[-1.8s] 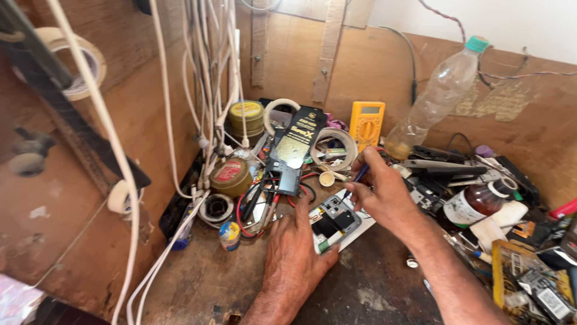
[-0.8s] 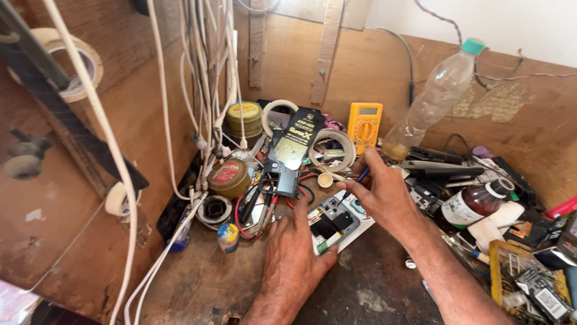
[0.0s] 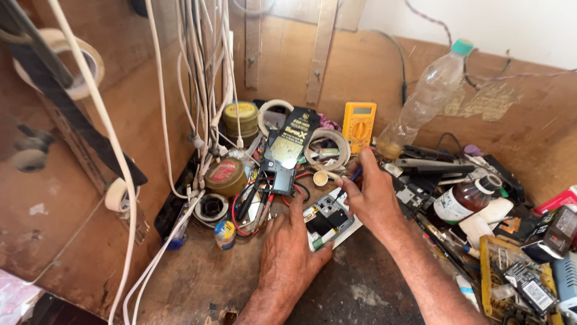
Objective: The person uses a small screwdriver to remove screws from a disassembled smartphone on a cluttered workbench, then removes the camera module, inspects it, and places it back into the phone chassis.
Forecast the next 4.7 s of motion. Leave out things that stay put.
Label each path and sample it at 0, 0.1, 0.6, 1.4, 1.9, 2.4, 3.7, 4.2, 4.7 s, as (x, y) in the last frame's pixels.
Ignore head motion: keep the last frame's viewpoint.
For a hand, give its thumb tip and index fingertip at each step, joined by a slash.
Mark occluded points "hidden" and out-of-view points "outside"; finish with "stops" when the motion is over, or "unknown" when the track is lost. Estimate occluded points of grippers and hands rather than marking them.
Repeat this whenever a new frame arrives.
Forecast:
small blue screwdriver: (352, 180) (362, 179) (391, 233) (368, 237) stops
teal and black camera module cover: (355, 204) (355, 204) (355, 204) (357, 204) (334, 201) (332, 207) (331, 208) (340, 193) (343, 182)
left hand: (329, 247)/(300, 194) (328, 247)/(298, 193) (328, 247)/(300, 189) (328, 248)/(302, 192) (330, 250)/(301, 199) (332, 249)/(301, 195) (330, 248)/(302, 195) (339, 235)/(299, 182) (323, 198)/(333, 200)
right hand: (341, 181)/(354, 175) (344, 179)/(359, 175) (378, 226)/(404, 213) (355, 205)/(370, 199) (342, 194)/(346, 195) (340, 198)/(347, 199) (352, 204)/(358, 201) (348, 199)/(347, 195) (353, 188)/(348, 184)

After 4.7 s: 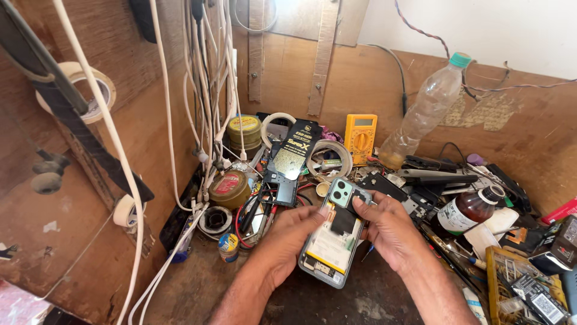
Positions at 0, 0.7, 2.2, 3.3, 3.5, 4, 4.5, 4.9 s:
opened smartphone with exposed battery: (335, 233) (342, 240) (345, 239) (342, 242) (343, 244) (346, 244) (344, 239) (343, 235)
teal and black camera module cover: (346, 193) (339, 203) (338, 204) (337, 205) (337, 206) (340, 207) (337, 205) (335, 205)
left hand: (326, 209)/(336, 211) (325, 211)/(332, 199) (319, 203)/(332, 202) (322, 202)/(333, 207) (324, 201)/(334, 206) (328, 203)/(339, 207) (322, 204)/(332, 205) (314, 195)/(330, 201)
right hand: (357, 199)/(351, 194) (346, 205)/(353, 192) (356, 198)/(355, 191) (345, 199)/(347, 201) (337, 200)/(343, 201) (341, 201)/(346, 201) (338, 243)/(369, 214) (330, 260)/(361, 212)

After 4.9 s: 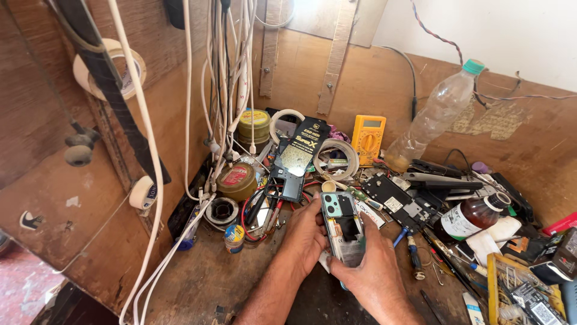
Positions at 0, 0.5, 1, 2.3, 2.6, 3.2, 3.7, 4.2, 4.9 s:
opened smartphone with exposed battery: (344, 235) (342, 229) (342, 233) (345, 234) (345, 234) (342, 234) (342, 232) (342, 225) (346, 214)
teal and black camera module cover: (338, 205) (331, 197) (326, 200) (328, 202) (331, 200) (329, 200) (329, 198) (324, 194) (331, 182)
left hand: (317, 193)/(333, 201) (306, 188)/(335, 183) (308, 188)/(337, 182) (309, 191)/(336, 180) (312, 192)/(334, 178) (308, 188)/(336, 181) (306, 190)/(335, 179) (299, 185)/(330, 179) (310, 184)/(343, 182)
right hand: (330, 259)/(363, 213) (335, 247)/(363, 202) (321, 220)/(325, 185) (323, 221)/(319, 191) (341, 219)/(348, 184) (349, 225)/(353, 193) (351, 226)/(357, 195) (337, 264)/(372, 215) (346, 245)/(391, 217)

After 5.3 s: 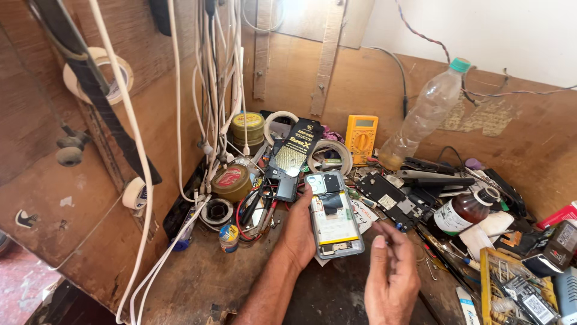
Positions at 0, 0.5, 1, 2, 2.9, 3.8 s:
opened smartphone with exposed battery: (334, 215) (311, 206) (289, 203) (323, 230) (330, 225) (334, 228)
teal and black camera module cover: (324, 183) (324, 176) (305, 172) (335, 206) (335, 199) (335, 200)
white printed card packet: (357, 221) (357, 221) (336, 230) (347, 231) stops
left hand: (309, 186)/(333, 187) (311, 190)/(317, 188) (291, 183)/(296, 182) (314, 217)/(311, 202) (304, 254)/(309, 241) (316, 259)/(302, 218)
right hand: (380, 240)/(385, 227) (380, 238)/(382, 228) (308, 256)/(328, 226) (365, 250)/(365, 242) (324, 256)/(359, 228) (338, 256)/(371, 230)

